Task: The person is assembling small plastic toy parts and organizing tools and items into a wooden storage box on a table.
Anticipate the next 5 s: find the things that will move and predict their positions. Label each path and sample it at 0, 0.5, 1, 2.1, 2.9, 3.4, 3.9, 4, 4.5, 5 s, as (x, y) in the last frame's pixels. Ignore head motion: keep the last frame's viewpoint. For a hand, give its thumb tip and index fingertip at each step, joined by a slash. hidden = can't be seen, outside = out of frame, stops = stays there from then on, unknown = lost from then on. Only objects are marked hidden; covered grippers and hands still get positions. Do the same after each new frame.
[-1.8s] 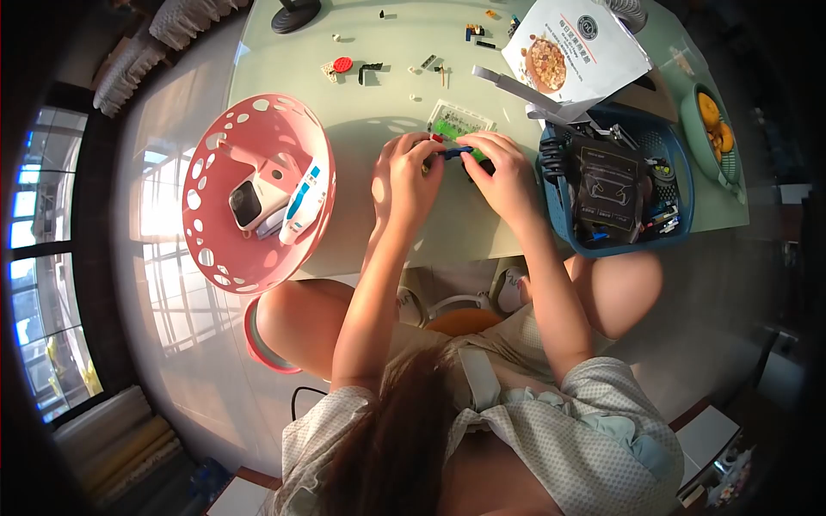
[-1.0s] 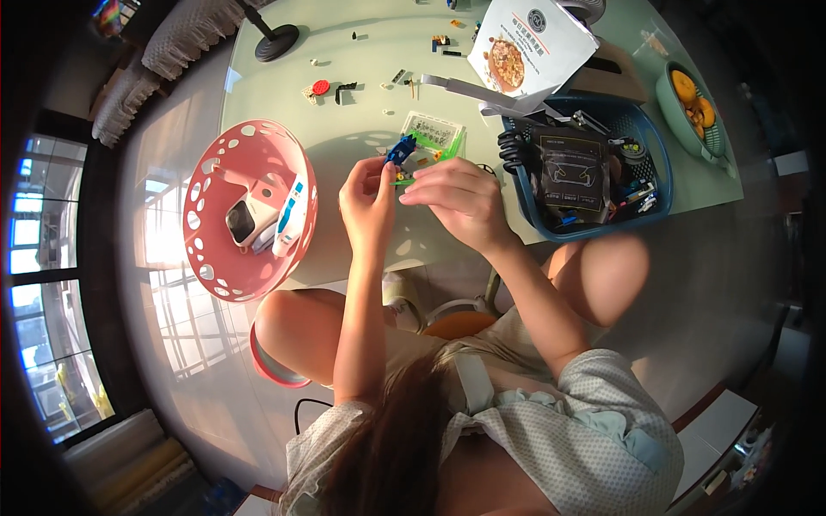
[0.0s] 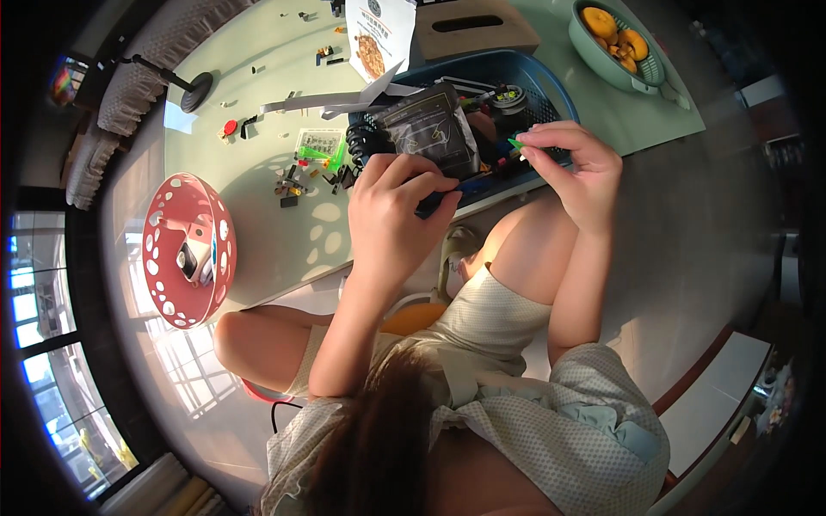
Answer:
small red toy piece: hidden hidden hidden hidden hidden (291, 191) (274, 199) (276, 191) (374, 172) hidden
small gray brick: hidden hidden hidden (297, 181) (300, 189) (301, 188) (293, 185) (284, 198) (387, 138) (424, 165)
left hand: (445, 195)/(445, 182) (437, 195)/(436, 177) (399, 190)/(401, 176) (293, 206)/(278, 181) (298, 198)/(295, 184) (295, 194)/(291, 184) (282, 196)/(278, 186) (276, 199)/(272, 190) (369, 180)/(367, 170) (416, 198)/(414, 178)
right hand: (530, 146)/(528, 133) (496, 183)/(485, 169) (504, 162)/(503, 143) (324, 201)/(311, 180) (316, 190)/(304, 178) (321, 188)/(305, 172) (308, 197)/(296, 181) (299, 205)/(287, 190) (400, 152)/(394, 122) (437, 183)/(427, 149)

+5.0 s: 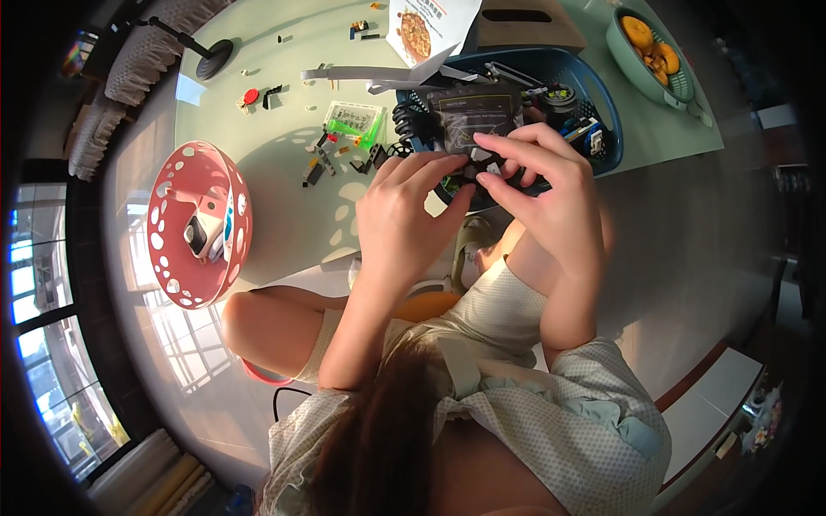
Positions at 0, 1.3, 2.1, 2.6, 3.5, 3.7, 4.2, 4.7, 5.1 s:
short black brick: (321, 141) (321, 141) (331, 142) (327, 142) (319, 140) (310, 161) (318, 187) (318, 195) (430, 177)
red and gray toy piece: (332, 138) (332, 138) (337, 137) (342, 136) (340, 138) (343, 144) (348, 193) (339, 210) (467, 161)
left hand: (459, 186)/(460, 166) (324, 186)/(301, 154) (333, 153)/(331, 135) (330, 148)/(326, 140) (324, 143)/(321, 134) (317, 166)/(313, 157) (322, 190)/(319, 182) (324, 197)/(319, 187) (428, 183)/(433, 168)
right hand: (488, 174)/(482, 138) (356, 172)/(348, 138) (353, 143)/(346, 134) (354, 144)/(347, 138) (350, 146)/(348, 136) (348, 148)/(344, 139) (356, 195)/(347, 189) (348, 212)/(342, 204) (474, 163)/(473, 145)

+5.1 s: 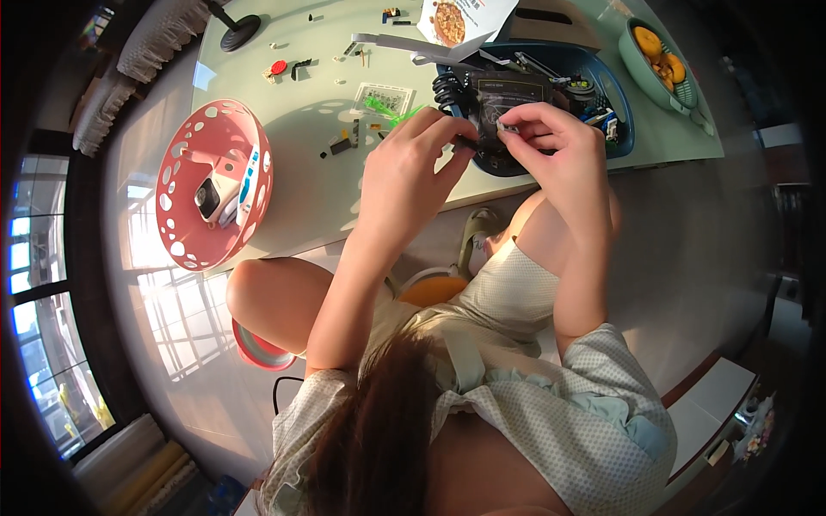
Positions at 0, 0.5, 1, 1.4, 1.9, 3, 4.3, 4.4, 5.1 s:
flat dark gray brick: (341, 147) (341, 147) (341, 147) (341, 147) (336, 147) (343, 138) (351, 141) (352, 140) (364, 145)
narrow gray toy strip: (355, 133) (355, 133) (355, 133) (355, 133) (355, 142) (361, 146) (362, 128) (364, 129) (374, 134)
left hand: (462, 150)/(468, 136) (485, 150)/(488, 130) (419, 170)/(419, 164) (343, 177)/(335, 146) (336, 160)/(334, 137) (345, 150)/(342, 135) (348, 149)/(347, 139) (349, 150)/(348, 140) (365, 155)/(359, 141)
right hand: (506, 134)/(506, 117) (518, 148)/(516, 124) (451, 178)/(444, 164) (380, 183)/(370, 162) (369, 141)/(351, 131) (378, 141)/(375, 131) (371, 134)/(369, 124) (368, 135)/(369, 125) (377, 141)/(369, 130)

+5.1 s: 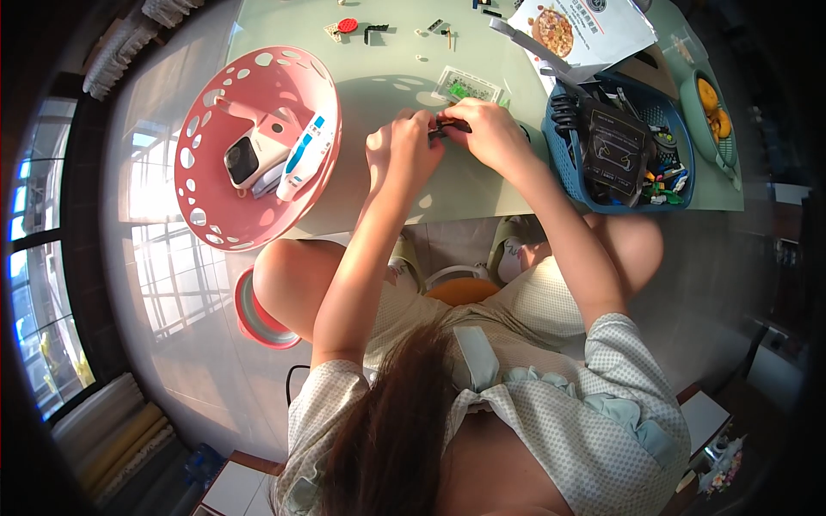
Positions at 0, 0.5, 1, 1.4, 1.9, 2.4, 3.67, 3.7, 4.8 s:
flat dark gray brick: (436, 133) (437, 126) (412, 136) (392, 149) (394, 147) (434, 157) hidden hidden hidden
narrow gray toy strip: (450, 124) (449, 125) (450, 120) (406, 131) (405, 135) (465, 148) hidden hidden hidden
small black toy connector: hidden hidden hidden (487, 130) (487, 130) (487, 130) (487, 130) (487, 130) (470, 137)
left hand: (430, 143)/(425, 126) (432, 139)/(434, 122) (405, 144)/(404, 132) (389, 155)/(383, 140) (394, 154)/(389, 140) (431, 165)/(424, 156) (503, 164)/(508, 150) (498, 163)/(503, 149) (474, 143)/(469, 125)
right hand: (449, 131)/(442, 118) (450, 133)/(440, 120) (446, 129)/(438, 115) (408, 138)/(397, 125) (414, 142)/(398, 126) (458, 158)/(455, 139) (594, 173)/(594, 157) (594, 173)/(593, 156) (492, 140)/(479, 106)

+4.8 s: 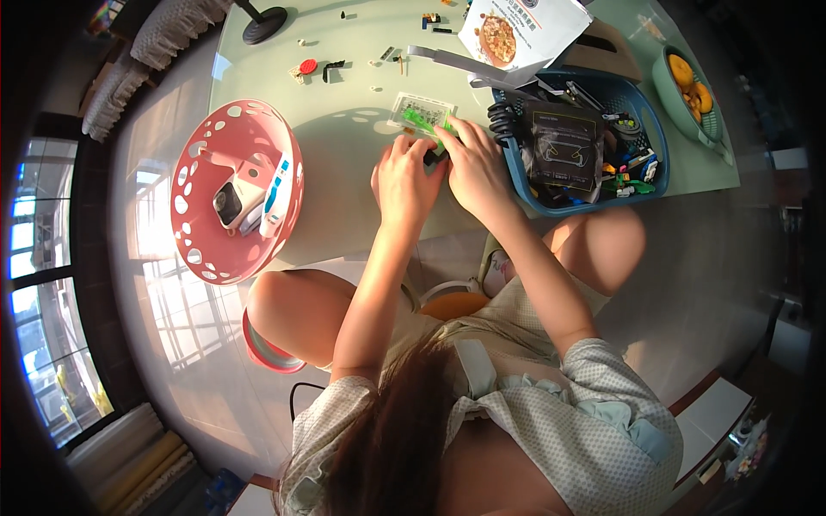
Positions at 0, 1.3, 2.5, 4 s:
long green toy blade: (445, 138) (400, 167) (588, 189) (547, 194)
small black toy connector: (431, 157) (386, 177) hidden hidden
left hand: (437, 162)/(429, 145) (396, 179)/(390, 165) (534, 195)/(535, 174) (398, 154)/(396, 130)
right hand: (455, 156)/(437, 126) (403, 172)/(407, 162) (585, 192)/(592, 181) (427, 168)/(423, 142)

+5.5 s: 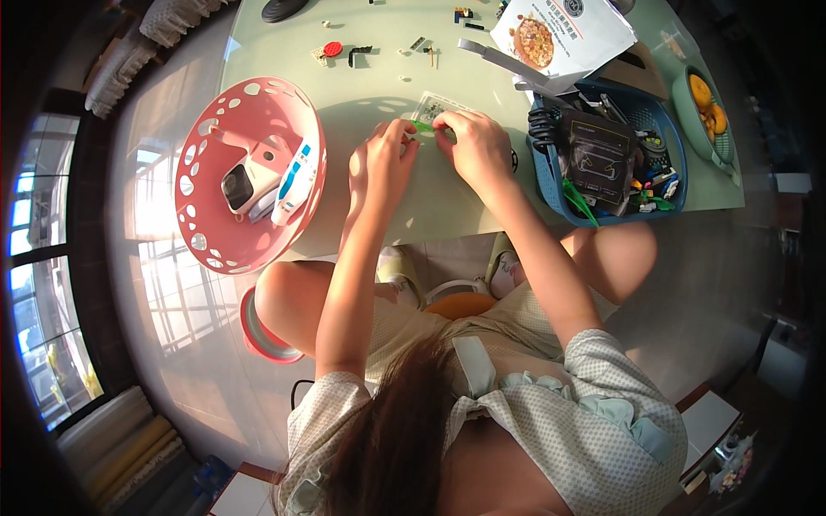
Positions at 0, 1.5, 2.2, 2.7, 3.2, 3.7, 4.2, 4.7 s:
translucent green toy fin: (425, 128) (600, 166) (571, 181) (571, 181) (571, 181) (571, 181) (571, 181) hidden
small white and teal toy piece: (408, 134) (557, 175) hidden hidden hidden hidden hidden hidden
clear plastic case: (444, 111) (444, 111) (444, 111) (444, 111) (448, 120) (428, 177) (443, 219) (538, 161)
small black toy block: hidden (485, 157) (485, 157) (485, 157) (471, 161) (447, 187) (468, 217) hidden
left hand: (416, 144)/(411, 128) (572, 181)/(563, 168) (501, 158)/(489, 141) (432, 154)/(423, 135) (443, 125)/(441, 86) (433, 191)/(423, 152) (424, 244)/(423, 218) (509, 170)/(495, 106)
right hand: (442, 134)/(441, 127) (609, 189)/(614, 172) (573, 200)/(579, 183) (461, 203)/(456, 189) (477, 174)/(468, 158) (458, 192)/(449, 181) (470, 239)/(460, 229) (568, 187)/(576, 164)

